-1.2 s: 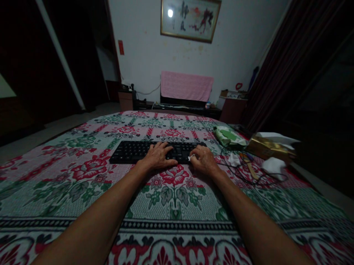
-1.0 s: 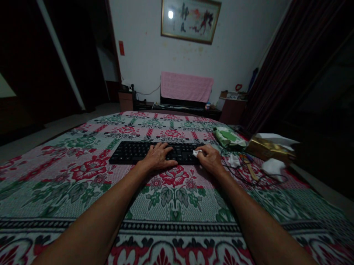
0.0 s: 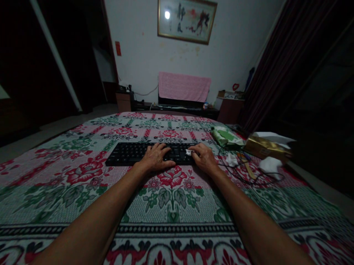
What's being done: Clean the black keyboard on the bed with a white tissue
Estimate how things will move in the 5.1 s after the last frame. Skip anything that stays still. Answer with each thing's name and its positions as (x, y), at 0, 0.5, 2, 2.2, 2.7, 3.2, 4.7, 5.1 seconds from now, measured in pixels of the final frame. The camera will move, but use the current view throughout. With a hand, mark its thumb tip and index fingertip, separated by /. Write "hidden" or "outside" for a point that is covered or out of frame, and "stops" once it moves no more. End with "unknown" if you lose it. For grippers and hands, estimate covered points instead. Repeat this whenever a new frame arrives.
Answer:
crumpled white tissue: (189, 152) (187, 153) (194, 153) (192, 157) (201, 149) (196, 147) (194, 157) (196, 159)
right hand: (193, 153)/(188, 151) (192, 152)/(187, 151) (196, 152)/(192, 152) (197, 153)/(193, 155) (204, 149)/(199, 148) (200, 147)/(195, 145) (197, 155)/(193, 156) (199, 158)/(194, 160)

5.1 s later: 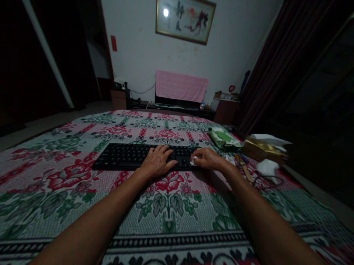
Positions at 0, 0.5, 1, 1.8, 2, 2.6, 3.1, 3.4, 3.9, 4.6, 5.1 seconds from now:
crumpled white tissue: (193, 161) (198, 146) (207, 143) (199, 143) (195, 147) (192, 148) (200, 147) (204, 147) (206, 150) (203, 151) (204, 155)
left hand: (176, 162)/(173, 152) (176, 162)/(173, 152) (176, 161)/(173, 152) (176, 161)/(173, 152) (176, 161)/(173, 151) (176, 161)/(173, 151) (176, 161)/(173, 151) (176, 161)/(173, 152) (176, 161)/(173, 152) (176, 161)/(173, 152) (179, 170)/(179, 157)
right hand: (196, 161)/(191, 162) (199, 147)/(194, 144) (208, 142)/(204, 139) (201, 144)/(196, 141) (198, 148)/(192, 146) (197, 149)/(190, 146) (204, 148)/(198, 144) (206, 149)/(200, 146) (208, 150)/(204, 148) (205, 152)/(201, 150) (207, 154)/(203, 154)

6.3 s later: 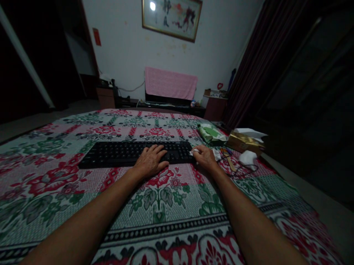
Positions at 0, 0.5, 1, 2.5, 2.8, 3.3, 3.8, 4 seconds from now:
crumpled white tissue: (194, 152) (193, 154) (197, 153) (190, 154) (188, 154) (148, 170) (127, 172) (130, 174)
right hand: (195, 152)/(191, 152) (196, 154)/(192, 156) (197, 152)/(194, 154) (192, 154)/(188, 153) (190, 154)/(187, 152) (149, 172)/(145, 171) (129, 174)/(124, 174) (131, 176)/(127, 175)

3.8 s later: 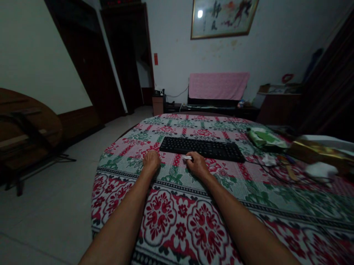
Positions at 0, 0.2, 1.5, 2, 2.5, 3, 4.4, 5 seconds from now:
crumpled white tissue: (188, 158) (190, 159) (198, 152) (198, 152) (197, 153) (197, 153) (203, 150) (202, 152)
left hand: (156, 159)/(156, 157) (159, 159)/(160, 158) (192, 152)/(191, 153) (164, 139)/(164, 134) (170, 143)/(168, 138) (178, 147)/(177, 140) (188, 149)/(190, 146) (194, 150)/(197, 147)
right hand: (189, 159)/(186, 158) (191, 160)/(187, 159) (197, 153)/(196, 152) (197, 153)/(196, 152) (197, 153)/(195, 152) (196, 154)/(195, 152) (205, 151)/(201, 150) (205, 154)/(200, 151)

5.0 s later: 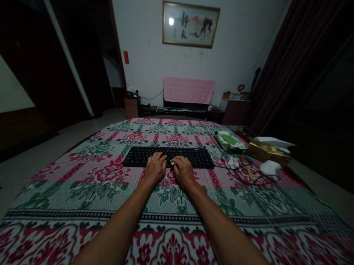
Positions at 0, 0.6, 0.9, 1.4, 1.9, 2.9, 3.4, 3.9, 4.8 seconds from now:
crumpled white tissue: (173, 163) (186, 160) (177, 161) (189, 158) (188, 156) (194, 158) (193, 160) stops
left hand: (165, 161)/(168, 156) (165, 161)/(167, 157) (167, 162)/(171, 157) (170, 162)/(173, 158) (169, 162)/(172, 158) (168, 162)/(171, 158) (168, 162)/(171, 158) (182, 158)/(185, 154) (184, 159)/(186, 157)
right hand: (176, 164)/(171, 162) (187, 161)/(183, 160) (177, 161)/(175, 160) (191, 159)/(186, 158) (192, 158)/(188, 154) (198, 158)/(194, 157) (196, 161)/(192, 159) stops

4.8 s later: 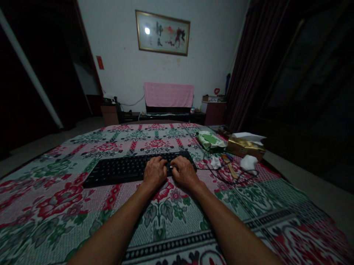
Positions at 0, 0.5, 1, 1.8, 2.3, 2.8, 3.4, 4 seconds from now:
crumpled white tissue: (172, 167) (170, 168) (174, 168) (187, 156) (189, 154) (184, 158) hidden hidden
left hand: (163, 166)/(166, 163) (163, 166)/(166, 163) (163, 166)/(166, 163) (155, 160)/(151, 154) (160, 160)/(156, 158) (163, 162)/(159, 158) (163, 162)/(159, 158) (167, 167)/(162, 156)
right hand: (176, 168)/(172, 166) (174, 169)/(169, 167) (178, 168)/(174, 167) (189, 158)/(185, 155) (188, 155)/(186, 152) (188, 158)/(183, 156) (213, 155)/(209, 152) (206, 159)/(204, 158)

